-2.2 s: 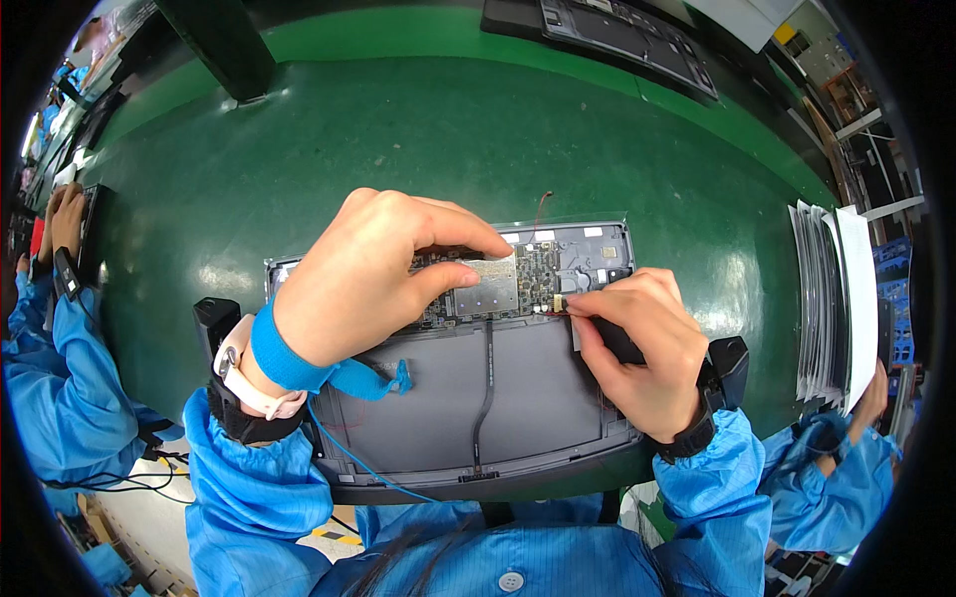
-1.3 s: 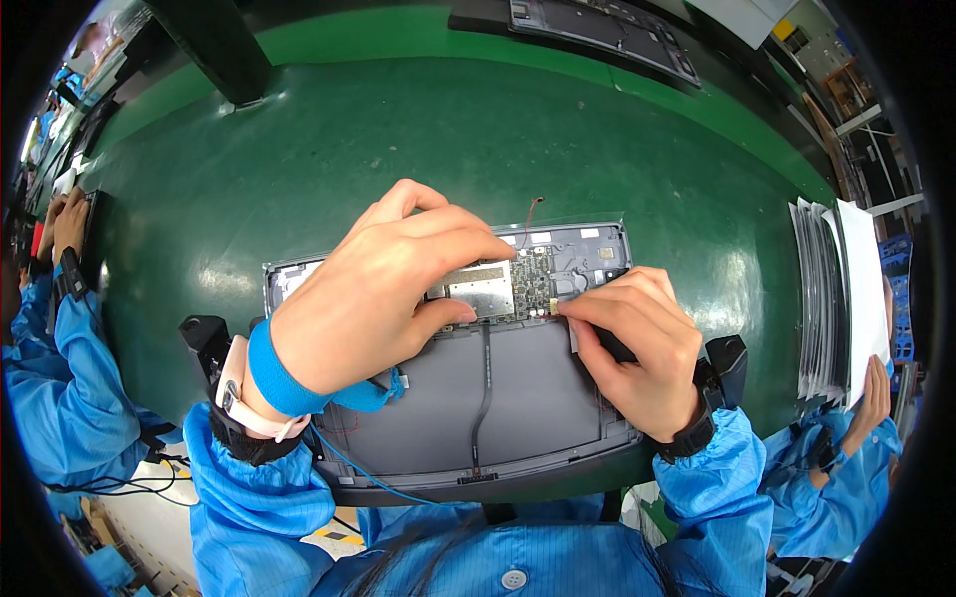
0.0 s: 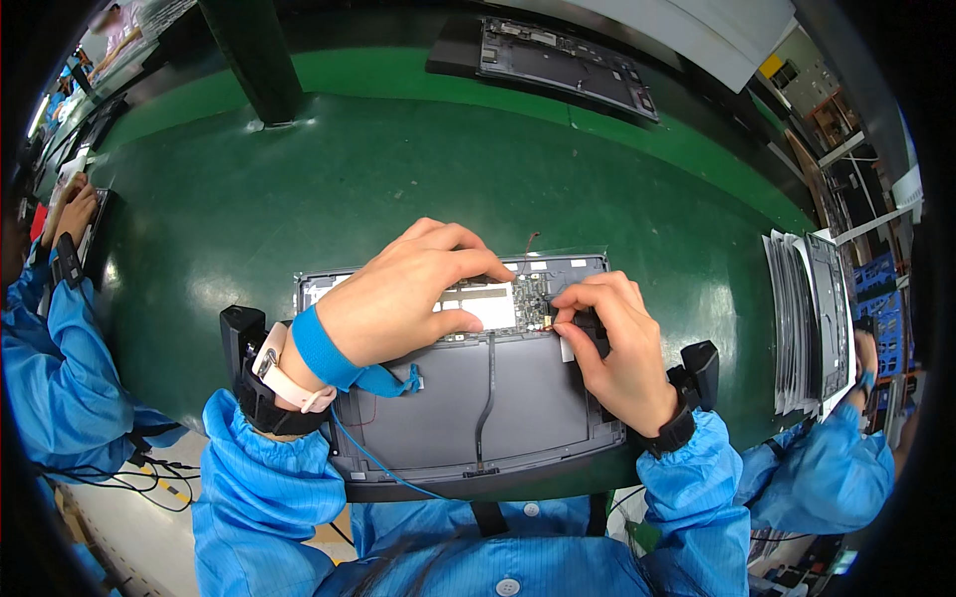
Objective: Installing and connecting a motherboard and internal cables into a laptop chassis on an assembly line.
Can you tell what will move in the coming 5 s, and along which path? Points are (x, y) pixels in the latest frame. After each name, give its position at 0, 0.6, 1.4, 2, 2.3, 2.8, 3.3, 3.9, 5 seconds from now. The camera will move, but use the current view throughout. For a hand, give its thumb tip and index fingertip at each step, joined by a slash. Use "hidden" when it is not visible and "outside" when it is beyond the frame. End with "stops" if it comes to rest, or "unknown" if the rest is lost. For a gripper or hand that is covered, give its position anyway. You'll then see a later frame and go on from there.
gray laptop chassis: (468, 376) (468, 376) (468, 376) (500, 375) (532, 381) (698, 239) (712, 129) (706, 98) (706, 98)
motherboard with metal shield: (456, 308) (440, 318) (446, 319) (732, 105) stops
gray laptop chassis: (568, 67) (568, 67) (568, 67) (568, 67) (568, 67) (568, 67) (568, 67) (530, 32) (434, 16)
right hand: (564, 328)/(560, 304) (521, 320)/(503, 305) (477, 324)/(439, 314) (660, 372)/(629, 353) (647, 369)/(622, 345) (751, 280)/(739, 275) (745, 171)/(741, 168) (566, 70)/(580, 76) (496, 29)/(492, 32)

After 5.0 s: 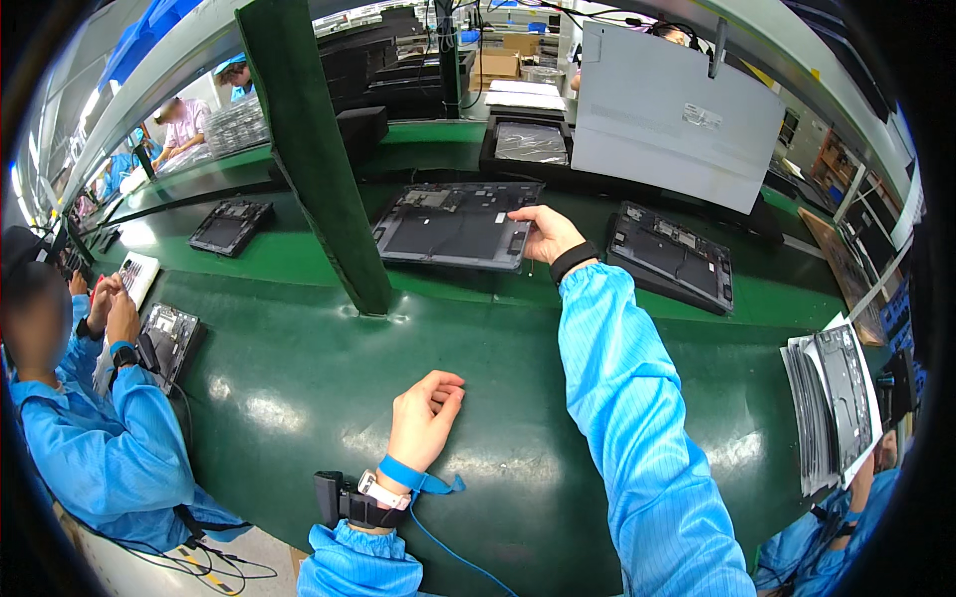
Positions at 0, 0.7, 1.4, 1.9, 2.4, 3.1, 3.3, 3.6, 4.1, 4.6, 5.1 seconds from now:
gray laptop chassis: (456, 225) (569, 484) (536, 521) stops
motherboard with metal shield: (427, 199) (504, 438) (465, 482) (466, 468) (519, 476) (530, 472) (531, 472) (523, 477) (546, 502) (547, 502) (539, 506)
left hand: (456, 393)/(458, 384) (494, 461)/(502, 424) (494, 509)/(511, 477) (506, 483)/(500, 466) (559, 477)/(566, 472) (587, 493)/(587, 482) (588, 490)/(586, 482) (573, 487)/(580, 474) (576, 494)/(585, 474) (574, 495)/(585, 474) (566, 500)/(580, 473)
right hand: (510, 211)/(508, 212) (656, 445)/(643, 435) (649, 519)/(641, 508) (630, 524)/(626, 516) (609, 485)/(608, 477) (609, 491)/(611, 487) (607, 491)/(608, 487) (611, 485)/(616, 480) (617, 476)/(621, 475) (614, 478)/(620, 475) (611, 483)/(614, 480)

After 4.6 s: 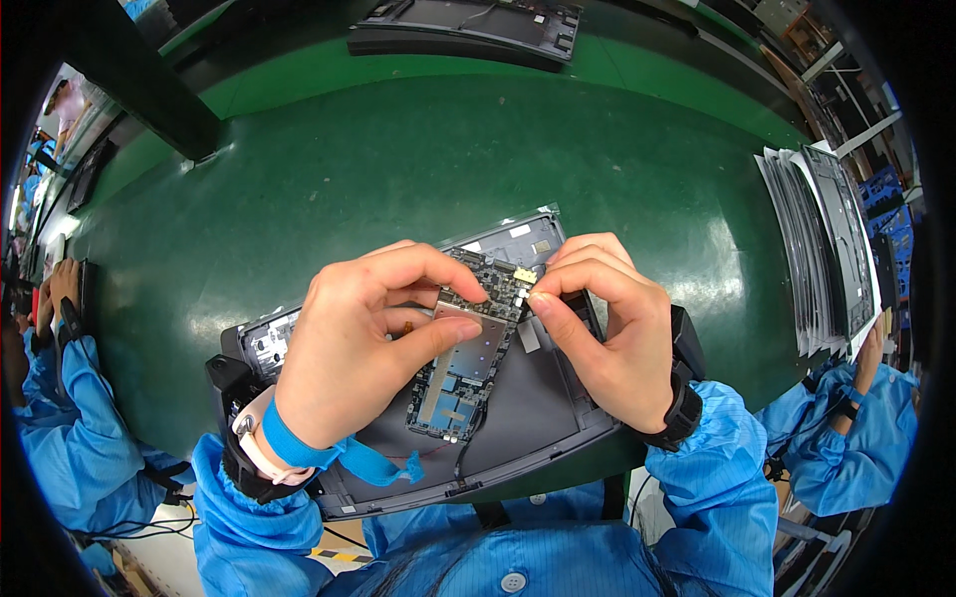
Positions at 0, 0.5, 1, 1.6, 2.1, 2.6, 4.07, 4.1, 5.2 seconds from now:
motherboard with metal shield: (469, 346) (462, 351) (461, 349) (455, 343) (446, 337) (439, 333) (456, 347) (456, 344) (456, 339)
left hand: (465, 333)/(474, 295) (456, 342)/(470, 295) (457, 335)/(463, 246) (451, 324)/(454, 220) (449, 310)/(451, 208) (448, 302)/(436, 207) (442, 331)/(452, 292) (442, 330)/(451, 289) (454, 321)/(458, 225)
right hand: (534, 300)/(542, 295) (532, 311)/(536, 305) (531, 307)/(538, 295) (619, 316)/(614, 293) (623, 398)/(630, 383) (619, 324)/(613, 306) (537, 315)/(536, 307) (536, 315)/(535, 308) (526, 303)/(528, 293)

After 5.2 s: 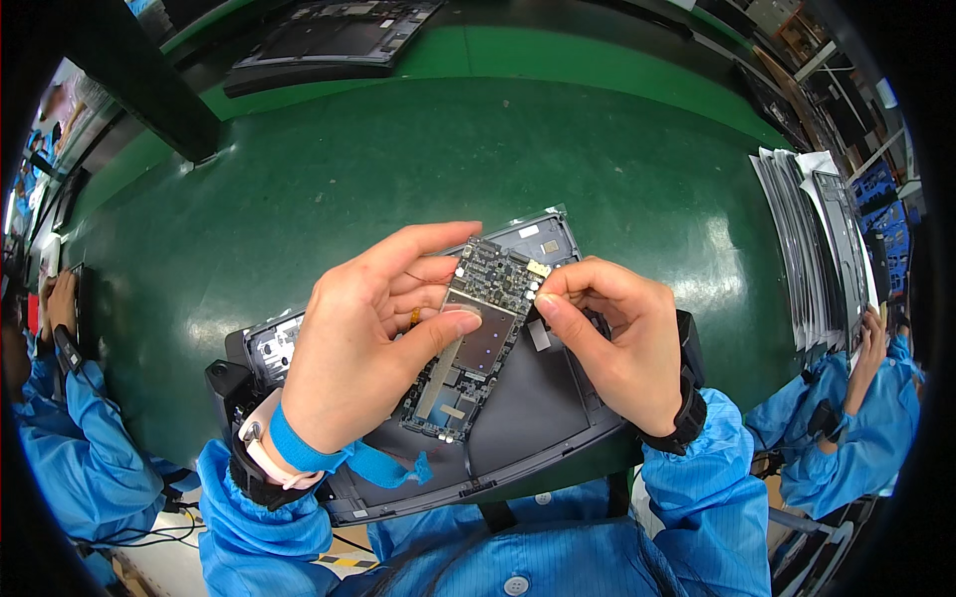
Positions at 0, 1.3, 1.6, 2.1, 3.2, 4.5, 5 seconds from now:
motherboard with metal shield: (472, 340) (441, 307) (449, 305) (452, 308) (450, 301) (423, 321) (409, 318)
left hand: (470, 323)/(472, 229) (432, 290)/(454, 234) (449, 285)/(472, 242) (452, 297)/(474, 255) (448, 328)/(472, 252) (282, 218)/(292, 200) (279, 216)/(290, 200)
right hand: (538, 304)/(540, 294) (536, 321)/(531, 311) (544, 323)/(535, 311) (545, 328)/(539, 320) (544, 332)/(539, 320) (394, 331)/(357, 329) (378, 347)/(352, 339)

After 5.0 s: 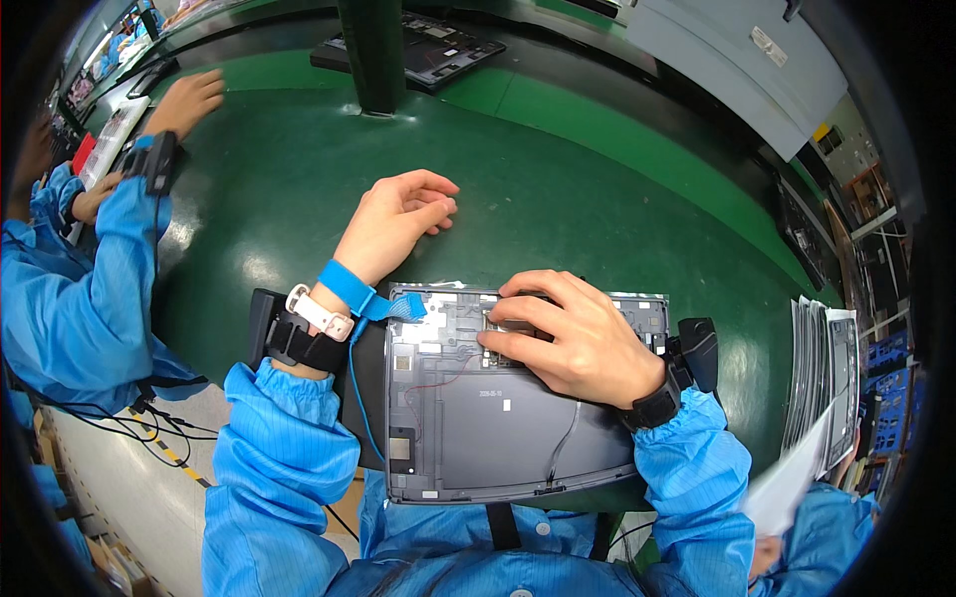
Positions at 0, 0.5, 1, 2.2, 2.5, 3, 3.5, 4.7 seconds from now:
gray laptop chassis: (520, 393) (520, 393) (523, 386) (508, 44) (482, 35) stops
motherboard with metal shield: (535, 337) (491, 18) stops
gray laptop chassis: (804, 231) (804, 231) (804, 231) (804, 231) (804, 231) (789, 216) (793, 209) (560, 367)
left hand: (446, 205)/(454, 195) (449, 205)/(455, 195) (435, 195)/(447, 187) (443, 208)/(446, 208) (427, 206)/(431, 204) (418, 216)/(422, 213) (419, 206)/(428, 195) (369, 309)/(369, 292)
right hand: (512, 351)/(497, 336) (687, 346)/(693, 304) (655, 395)/(629, 376) (554, 57)/(541, 64) (686, 149)/(693, 140) (734, 209)/(729, 200) (736, 213)/(731, 195) (658, 356)/(658, 342)

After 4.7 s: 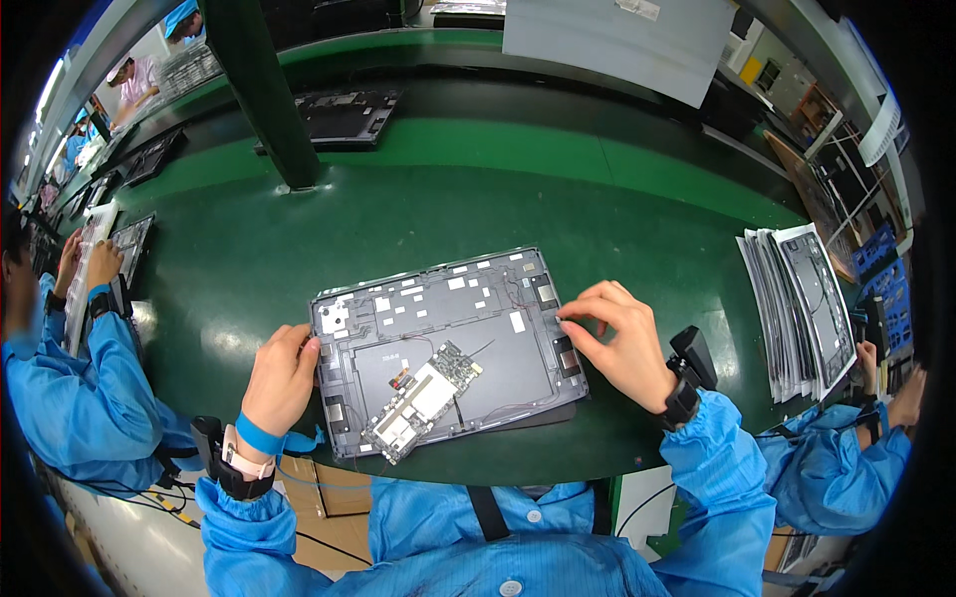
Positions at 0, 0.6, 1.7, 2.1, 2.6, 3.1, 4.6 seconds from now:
motherboard with metal shield: (423, 400) (434, 395) (455, 328) (470, 327) (472, 327) (471, 320) (479, 334)
left hand: (317, 345)/(318, 333) (443, 414)/(421, 373) (466, 298)/(446, 246) (498, 309)/(493, 304) (495, 319)/(492, 309) (492, 319)/(488, 305) (485, 326)/(485, 307)
right hand: (570, 328)/(566, 315) (508, 287)/(515, 280) (520, 302)/(522, 291) (521, 316)/(516, 300) (523, 325)/(514, 304) (522, 317)/(515, 299) (527, 298)/(532, 293)

